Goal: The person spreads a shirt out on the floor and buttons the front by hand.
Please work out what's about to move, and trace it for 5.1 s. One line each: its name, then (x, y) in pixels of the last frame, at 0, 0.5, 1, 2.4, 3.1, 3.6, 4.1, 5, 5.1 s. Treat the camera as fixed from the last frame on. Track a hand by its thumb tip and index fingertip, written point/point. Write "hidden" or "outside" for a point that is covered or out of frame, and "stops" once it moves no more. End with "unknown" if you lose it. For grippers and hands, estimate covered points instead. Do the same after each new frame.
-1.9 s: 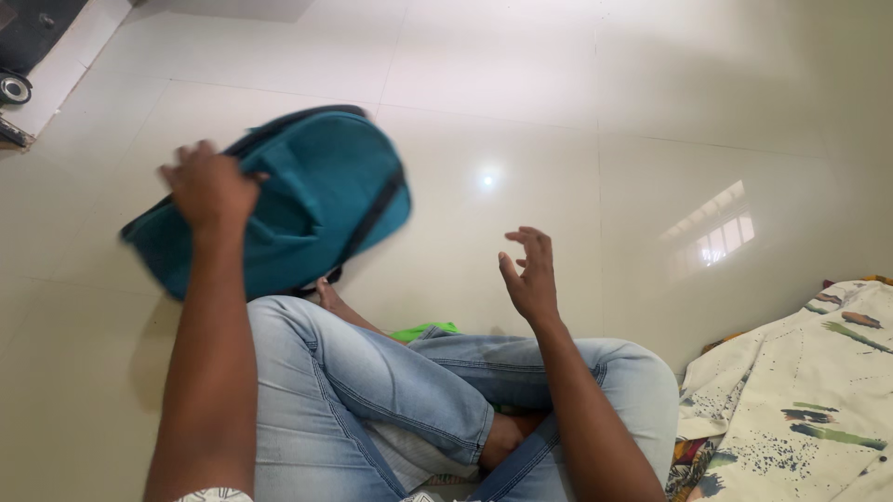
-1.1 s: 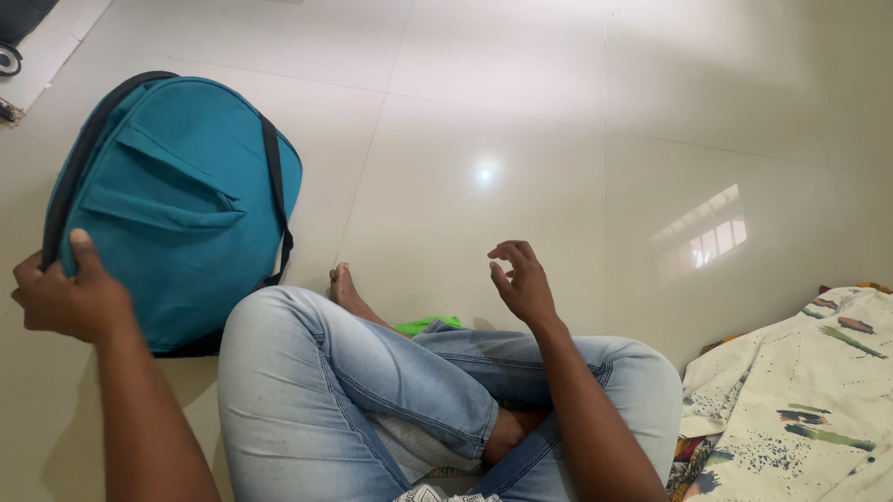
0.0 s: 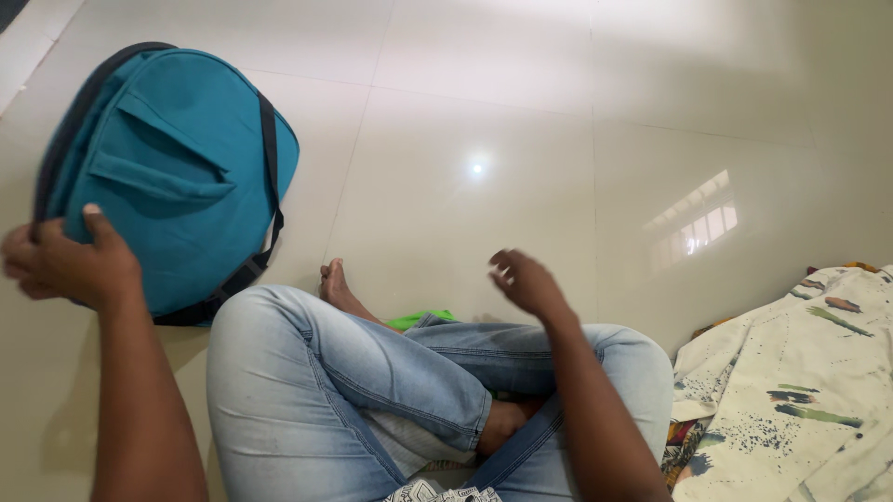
teal bag with black strap: (166, 184) (184, 201) stops
white paint-print shirt: (793, 390) (793, 390) (793, 390) (779, 410) (800, 412) (782, 340) (755, 235) (531, 210) (545, 212)
left hand: (97, 222)/(77, 233) (423, 243)/(413, 227) (436, 290)/(430, 271) (506, 339)/(497, 330) (505, 338)/(495, 329) (513, 343)/(500, 333) (513, 344)/(500, 333) (516, 340)/(503, 334) (520, 336)/(506, 329)
right hand: (490, 274)/(492, 265) (433, 337)/(445, 330) (446, 333)/(454, 328) (863, 385)/(867, 388) (790, 311)/(807, 324) unknown

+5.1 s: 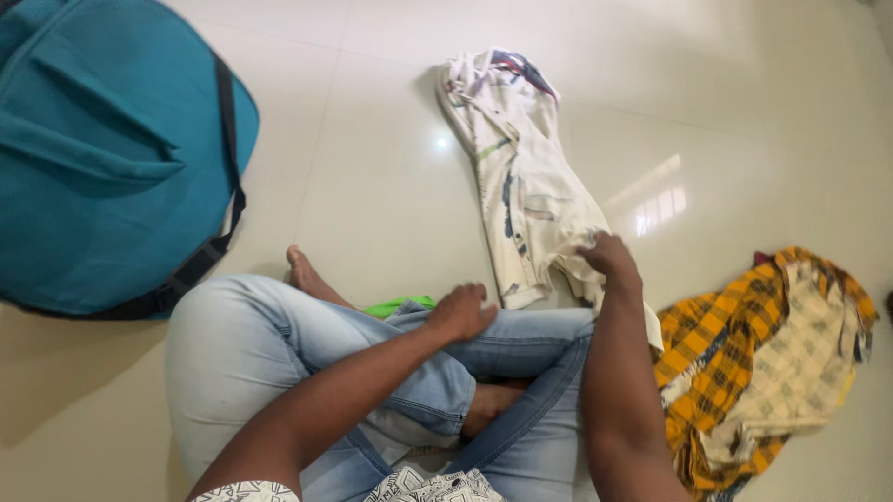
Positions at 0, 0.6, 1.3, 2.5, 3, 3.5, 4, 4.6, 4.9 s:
white paint-print shirt: (525, 181) (524, 158) (451, 173) (462, 182) (456, 165) (435, 155) (472, 207) (447, 202) (442, 201)
left hand: (495, 308)/(480, 301) (486, 219)/(487, 219) (425, 283)/(422, 235) (418, 232)/(434, 213) (399, 150)/(428, 151) (348, 117)/(378, 106) (461, 301)/(489, 276) (382, 222)/(366, 182) (372, 221)/(361, 208)
right hand: (586, 239)/(595, 241) (527, 225)/(551, 201) (472, 264)/(477, 260) (496, 243)/(485, 254) (460, 271)/(466, 259) (572, 232)/(589, 217) (511, 214)/(509, 223) (534, 215)/(536, 219) (490, 224)/(500, 211)

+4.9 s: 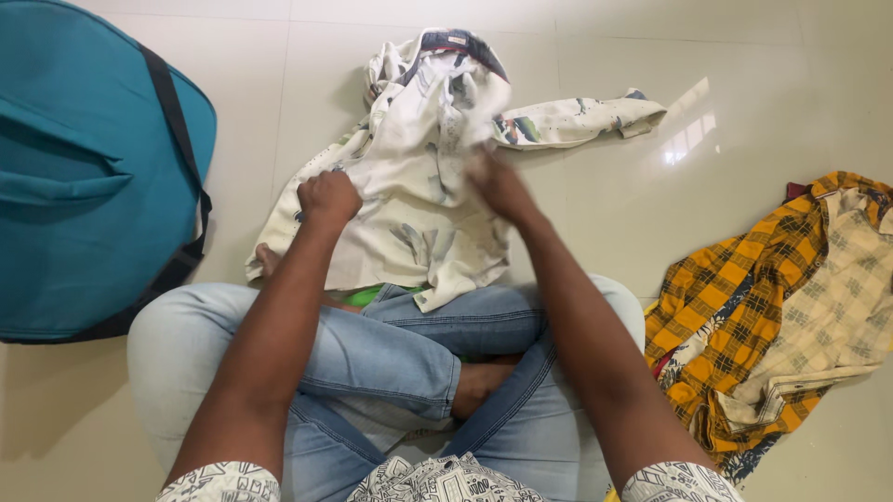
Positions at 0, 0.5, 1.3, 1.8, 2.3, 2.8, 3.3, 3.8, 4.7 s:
white paint-print shirt: (419, 167) (422, 167) (417, 165) (425, 168) (460, 161) (477, 158) (458, 149) (449, 148) (430, 178)
left hand: (350, 197)/(338, 184) (399, 197)/(380, 156) (396, 195)/(383, 170) (392, 176)/(365, 150) (434, 177)/(431, 172) (399, 98)/(397, 91) (331, 88)/(346, 54) (349, 135)/(299, 119) (348, 251)/(338, 248)
right hand: (469, 187)/(480, 170) (520, 154)/(518, 139) (558, 164)/(565, 141) (578, 108)/(579, 110) (485, 154)/(490, 149) (518, 135)/(523, 131) (605, 142)/(608, 144) (571, 127)/(588, 119) (504, 223)/(495, 222)

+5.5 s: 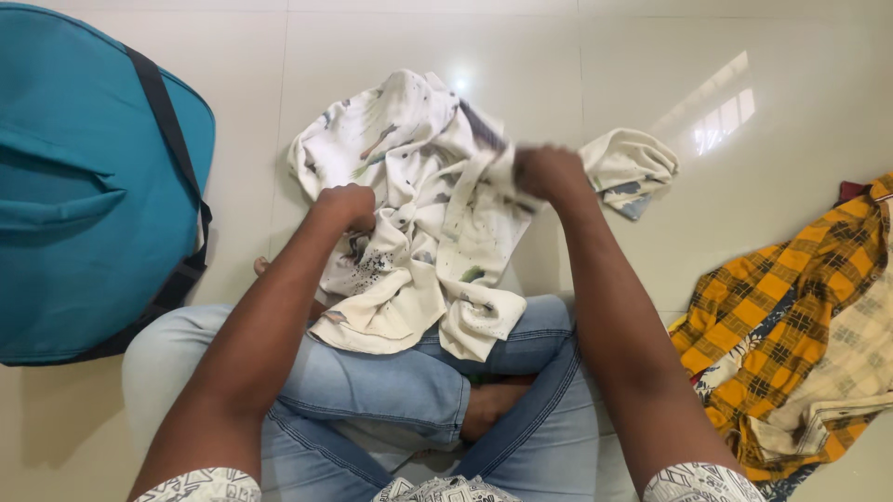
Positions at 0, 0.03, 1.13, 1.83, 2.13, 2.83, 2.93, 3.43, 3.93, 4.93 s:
white paint-print shirt: (426, 209) (426, 208) (444, 236) (455, 214) (452, 188) (456, 172) (453, 164) (449, 148) (458, 147) (449, 154)
left hand: (365, 213)/(365, 206) (365, 210)/(364, 203) (424, 188)/(435, 152) (440, 67)/(443, 54) (435, 95)/(428, 48) (424, 158)/(400, 124) (423, 147)/(396, 116) outside (339, 128)/(332, 145) (307, 135)/(267, 103)
right hand: (525, 169)/(528, 159) (524, 181)/(526, 172) (527, 161)/(525, 149) (554, 117)/(560, 104) (570, 106)/(579, 91) (556, 136)/(575, 99) (558, 125)/(576, 92) (532, 145)/(545, 113) (449, 265)/(460, 226) (485, 237)/(480, 225)

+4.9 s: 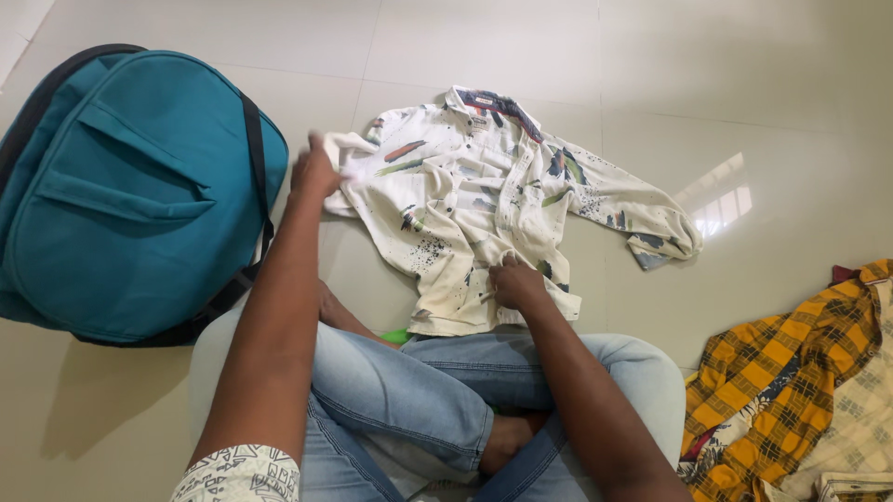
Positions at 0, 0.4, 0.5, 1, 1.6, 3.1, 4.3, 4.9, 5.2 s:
white paint-print shirt: (472, 209) (464, 211) (461, 207) (470, 203) (468, 205) (495, 193) (471, 186) stops
left hand: (348, 180)/(318, 150) (332, 199)/(313, 189) (314, 178)/(305, 164) (337, 225)/(330, 194) (308, 200)/(303, 196) (470, 161)/(467, 127) (438, 304)/(440, 287) (476, 296)/(474, 267) (468, 282)/(460, 253)
right hand: (498, 286)/(493, 276) (507, 277)/(504, 264) (513, 274)/(511, 261) (563, 266)/(556, 261) (478, 300)/(464, 253) (563, 157)/(576, 148) (478, 291)/(477, 266) (495, 280)/(499, 262) (577, 242)/(583, 244)

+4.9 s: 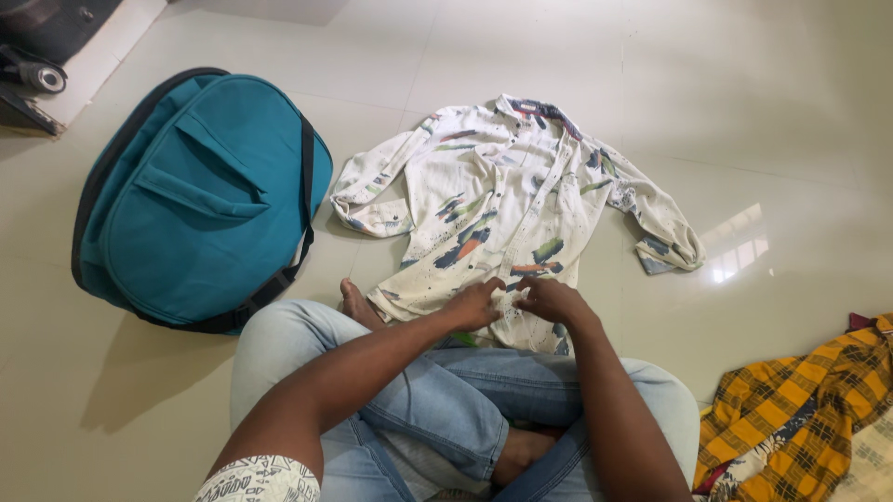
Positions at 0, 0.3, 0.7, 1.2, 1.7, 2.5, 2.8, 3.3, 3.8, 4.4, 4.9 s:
left hand: (501, 317)/(501, 289) (494, 303)/(488, 274) (496, 308)/(485, 287) (480, 280)/(483, 265) (475, 277)/(482, 261) (498, 282)/(491, 278) (509, 277)/(512, 250) (511, 287)/(517, 249) (515, 290)/(515, 251) (473, 255)/(460, 219) (485, 316)/(479, 286)
right hand: (520, 303)/(525, 288) (601, 275)/(606, 278) (558, 306)/(569, 314) (554, 294)/(552, 290) (524, 323)/(523, 315) (548, 318)/(555, 312) (603, 267)/(615, 266) (638, 279)/(632, 268) (603, 243)/(610, 228) (540, 249)/(554, 221) (509, 301)/(524, 294)

